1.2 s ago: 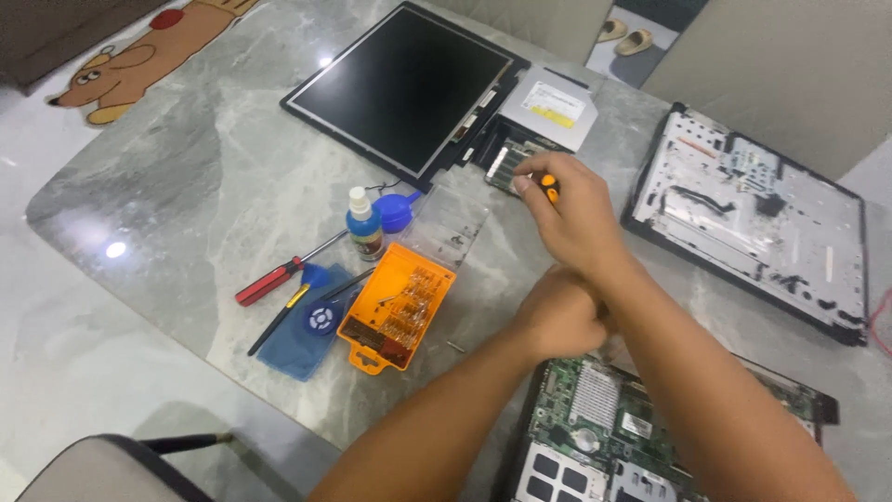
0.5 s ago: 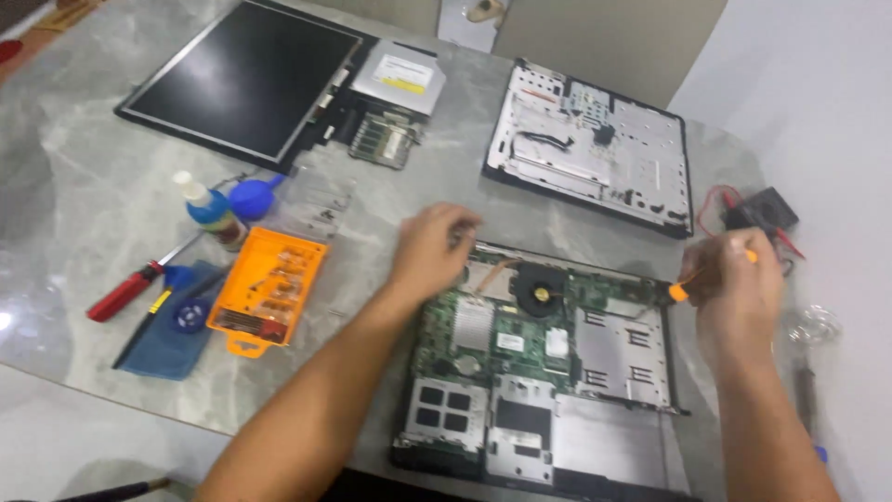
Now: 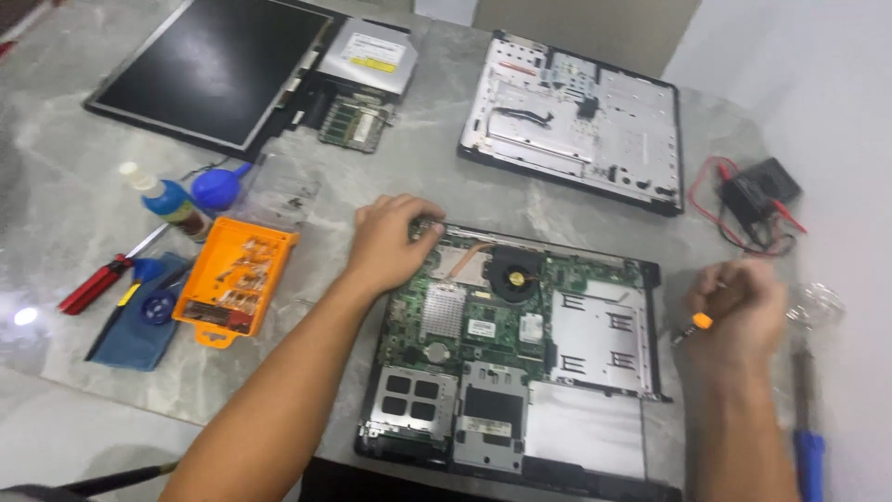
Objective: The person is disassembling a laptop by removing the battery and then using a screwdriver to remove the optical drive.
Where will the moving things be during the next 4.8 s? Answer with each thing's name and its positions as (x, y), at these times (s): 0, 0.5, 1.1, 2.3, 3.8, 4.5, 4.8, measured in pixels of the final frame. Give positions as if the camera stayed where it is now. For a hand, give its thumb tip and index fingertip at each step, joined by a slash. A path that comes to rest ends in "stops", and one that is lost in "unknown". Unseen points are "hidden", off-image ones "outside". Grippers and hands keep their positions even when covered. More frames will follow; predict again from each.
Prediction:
orange and black screwdriver: (714, 311) (396, 158) (271, 123) (466, 153) (481, 202) (477, 208) (487, 213)
left hand: (440, 226)/(442, 218) (429, 226)/(435, 219) (423, 226)/(417, 227) (389, 175)/(385, 156) (448, 220)/(443, 215) (453, 224)/(448, 219) (457, 227)/(451, 223)
right hand: (737, 272)/(727, 282) (407, 142)/(416, 130) (267, 110)/(267, 93) (498, 125)/(479, 137) (503, 203)/(525, 181) (481, 209)/(490, 191) (490, 217)/(509, 193)

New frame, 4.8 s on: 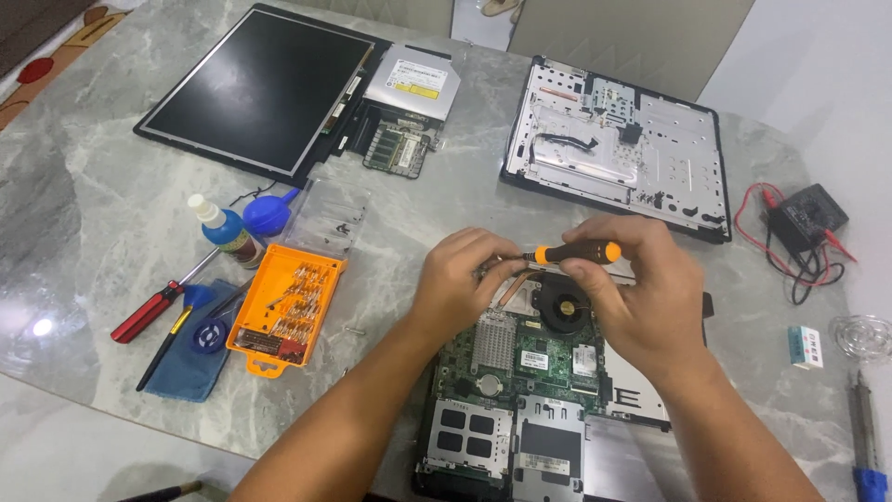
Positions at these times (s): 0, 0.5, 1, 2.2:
orange and black screwdriver: (564, 252) (769, 288) outside (784, 452)
left hand: (521, 262)/(517, 257) (439, 221)/(451, 215) (446, 237)/(449, 236) (455, 233)/(461, 226)
right hand: (568, 257)/(588, 233) (777, 304)/(806, 308) outside (776, 442)/(795, 432)

